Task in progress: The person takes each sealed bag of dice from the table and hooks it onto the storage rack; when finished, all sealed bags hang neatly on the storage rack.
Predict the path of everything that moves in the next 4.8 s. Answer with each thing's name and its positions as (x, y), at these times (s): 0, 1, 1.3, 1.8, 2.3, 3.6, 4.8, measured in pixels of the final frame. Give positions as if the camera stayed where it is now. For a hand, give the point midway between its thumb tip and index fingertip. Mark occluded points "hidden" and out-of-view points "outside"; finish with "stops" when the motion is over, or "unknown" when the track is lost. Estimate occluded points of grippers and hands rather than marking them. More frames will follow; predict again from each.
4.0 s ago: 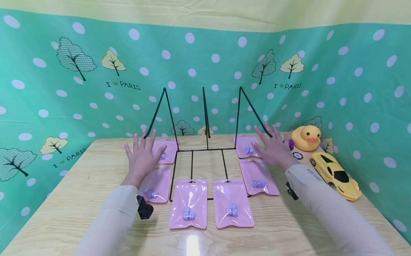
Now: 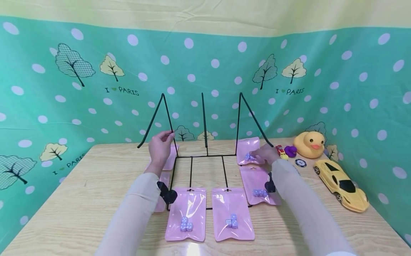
pink sealed bag of dice: (249, 151) (250, 147) (252, 145) (258, 144) (257, 154) (268, 169) (248, 132)
right hand: (255, 153) (255, 147) (257, 147) (263, 146) (265, 154) (276, 167) (255, 133)

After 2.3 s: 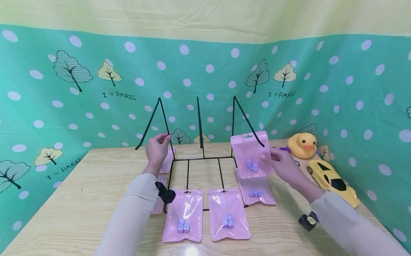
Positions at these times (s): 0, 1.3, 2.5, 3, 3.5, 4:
pink sealed bag of dice: (252, 155) (261, 168) (242, 134) (239, 127) (237, 122) (235, 118)
right hand: (259, 154) (268, 166) (249, 134) (245, 128) (243, 123) (246, 122)

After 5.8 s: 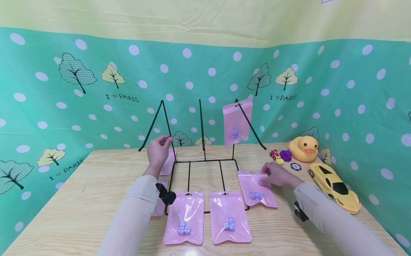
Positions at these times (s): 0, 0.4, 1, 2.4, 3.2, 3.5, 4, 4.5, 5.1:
pink sealed bag of dice: (257, 189) (257, 188) (257, 186) (264, 184) (262, 175) (260, 173) (254, 162) (247, 147) (242, 137)
right hand: (260, 180) (261, 182) (264, 174) (279, 167) (280, 154) (276, 153) (267, 144) (260, 131) (253, 121)

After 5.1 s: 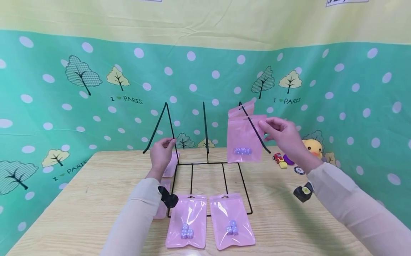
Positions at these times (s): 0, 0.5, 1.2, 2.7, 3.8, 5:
pink sealed bag of dice: (245, 139) (242, 131) (241, 125) stops
right hand: (257, 124) (253, 115) (252, 111) (245, 170) (230, 201) (233, 201)

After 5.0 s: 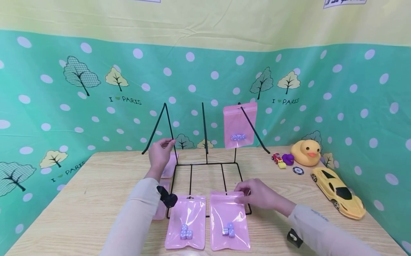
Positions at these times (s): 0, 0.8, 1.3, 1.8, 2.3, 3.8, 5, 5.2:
pink sealed bag of dice: (229, 220) (227, 203) (220, 199) (211, 183) (207, 176) (204, 134) (202, 126) (202, 125)
right hand: (232, 202) (236, 192) (234, 183) (226, 166) (221, 159) (213, 121) (211, 114) (212, 114)

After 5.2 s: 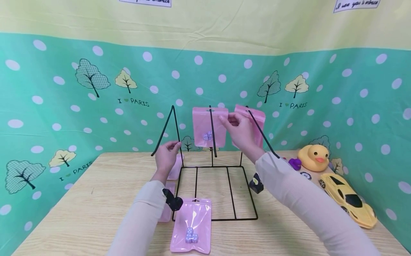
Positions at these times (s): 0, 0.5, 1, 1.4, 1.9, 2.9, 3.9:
pink sealed bag of dice: (192, 225) (192, 225) (192, 225) (192, 225) (192, 225) (193, 224) (208, 199)
right hand: (219, 117) (224, 129) (215, 163) (208, 189) (203, 206) (204, 212) (215, 189)

